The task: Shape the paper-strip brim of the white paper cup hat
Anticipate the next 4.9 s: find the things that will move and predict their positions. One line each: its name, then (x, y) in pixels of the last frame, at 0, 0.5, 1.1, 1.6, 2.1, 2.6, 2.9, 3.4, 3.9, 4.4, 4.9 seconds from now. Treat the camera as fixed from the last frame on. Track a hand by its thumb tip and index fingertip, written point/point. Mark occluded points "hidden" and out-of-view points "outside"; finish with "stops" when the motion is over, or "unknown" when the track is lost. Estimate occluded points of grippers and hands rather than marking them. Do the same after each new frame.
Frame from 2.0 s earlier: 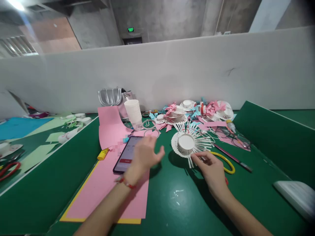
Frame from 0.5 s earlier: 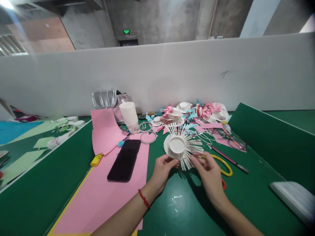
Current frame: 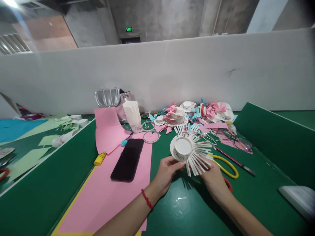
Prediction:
left hand: (186, 164)/(188, 162) (187, 164)/(187, 164) (182, 160)/(181, 157) (184, 163)/(184, 160) (184, 162)/(185, 163) (185, 162)/(184, 166) (182, 161)/(185, 166) (182, 159)/(186, 165) stops
right hand: (189, 167)/(188, 161) (191, 164)/(189, 157) (202, 160)/(205, 153) (192, 163)/(189, 162) (191, 163)/(189, 164) (190, 163)/(189, 164) (192, 163)/(190, 164) (193, 162)/(190, 163) (192, 163)/(190, 164) (191, 163)/(192, 163) (190, 163)/(193, 164)

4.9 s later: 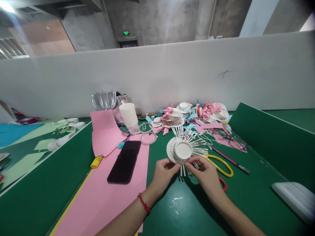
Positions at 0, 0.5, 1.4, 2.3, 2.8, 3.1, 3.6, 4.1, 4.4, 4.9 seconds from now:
white paper cup hat with strip brim: (183, 151) (180, 152) (176, 152) (170, 149) (170, 149) (170, 150) (170, 149) (171, 150) (174, 152) (176, 153)
left hand: (183, 165)/(183, 166) (184, 167)/(183, 165) (181, 164)/(180, 157) (178, 161)/(177, 155) (177, 160)/(177, 158) (178, 161)/(178, 158) (177, 160)/(177, 161) (178, 161)/(179, 158) (180, 164)/(180, 161) (180, 164)/(180, 164)
right hand: (185, 163)/(189, 164) (184, 164)/(188, 165) (181, 168)/(180, 168) (185, 170)/(178, 161) (185, 168)/(179, 168) (186, 169)/(179, 167) (186, 169)/(180, 167) (185, 169)/(181, 168) (184, 169)/(180, 168) (184, 163)/(184, 166)

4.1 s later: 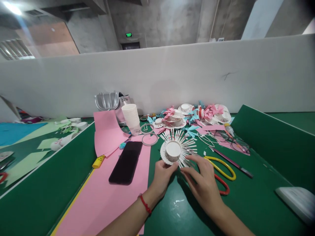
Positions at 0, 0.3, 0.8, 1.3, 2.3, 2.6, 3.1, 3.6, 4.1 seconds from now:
white paper cup hat with strip brim: (173, 151) (176, 153) (178, 154) (177, 153) (181, 153) (181, 153) (181, 155) (183, 156) (183, 153)
left hand: (180, 162)/(180, 159) (182, 165)/(182, 162) (182, 166)/(182, 166) (186, 168)/(184, 163) stops
right hand: (187, 171)/(183, 170) (186, 171)/(182, 170) (187, 164)/(186, 168) (186, 164)/(189, 168) (188, 163)/(191, 164) (188, 163)/(190, 165) (187, 164)/(191, 165) (188, 165)/(193, 162) (188, 164)/(193, 165)

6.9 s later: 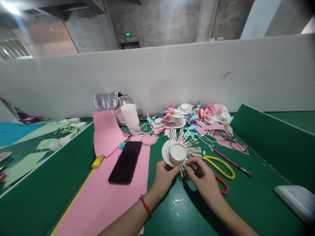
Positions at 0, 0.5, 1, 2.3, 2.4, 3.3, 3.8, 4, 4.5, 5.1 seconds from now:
white paper cup hat with strip brim: (178, 153) (178, 153) (178, 152) (172, 151) (171, 151) (170, 151) (174, 154) stops
right hand: (186, 167)/(187, 166) (189, 167)/(187, 167) (183, 168)/(183, 169) (186, 173)/(182, 172) (188, 172)/(183, 172) (188, 170)/(183, 170) (187, 167)/(184, 168) (186, 165)/(186, 169) stops

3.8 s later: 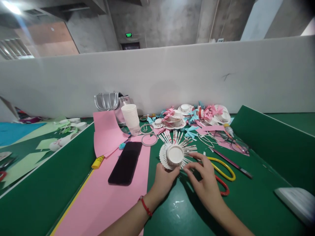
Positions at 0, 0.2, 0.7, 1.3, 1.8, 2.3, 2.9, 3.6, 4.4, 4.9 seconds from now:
white paper cup hat with strip brim: (174, 155) (177, 156) (178, 155) (177, 156) (178, 158) (179, 155) (180, 155) (183, 154) (179, 153) (180, 155)
left hand: (182, 166)/(181, 162) (184, 167)/(183, 161) (186, 169)/(185, 163) (185, 168)/(182, 162) (185, 170)/(183, 160) (189, 171)/(187, 164) (189, 169)/(188, 166) (187, 167)/(186, 161) (183, 166)/(182, 161) (183, 169)/(183, 168)
right hand: (187, 169)/(185, 169) (187, 166)/(186, 170) (187, 166)/(188, 169) (186, 168)/(187, 170) (186, 166)/(188, 170) (188, 165)/(188, 168) (187, 165)/(192, 166) (188, 165)/(193, 164) (186, 168)/(190, 161) (184, 168)/(188, 170)

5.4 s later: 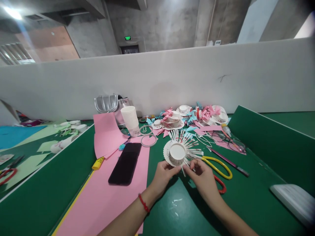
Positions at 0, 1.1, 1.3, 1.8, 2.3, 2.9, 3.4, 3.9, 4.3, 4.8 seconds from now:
left hand: (183, 168)/(182, 168) (183, 166)/(182, 169) (183, 166)/(181, 168) (181, 162)/(179, 157) (181, 163)/(181, 161) (183, 168)/(184, 167) (185, 168)/(185, 164) (184, 166)/(184, 162) (181, 165)/(180, 159) (183, 165)/(182, 159)
right hand: (183, 165)/(192, 170) (183, 168)/(189, 170) (184, 168)/(188, 170) (185, 170)/(180, 167) (186, 168)/(182, 169) (186, 167)/(187, 169) (186, 166)/(189, 164) (184, 165)/(187, 159) (186, 165)/(184, 164) (182, 170)/(182, 170)

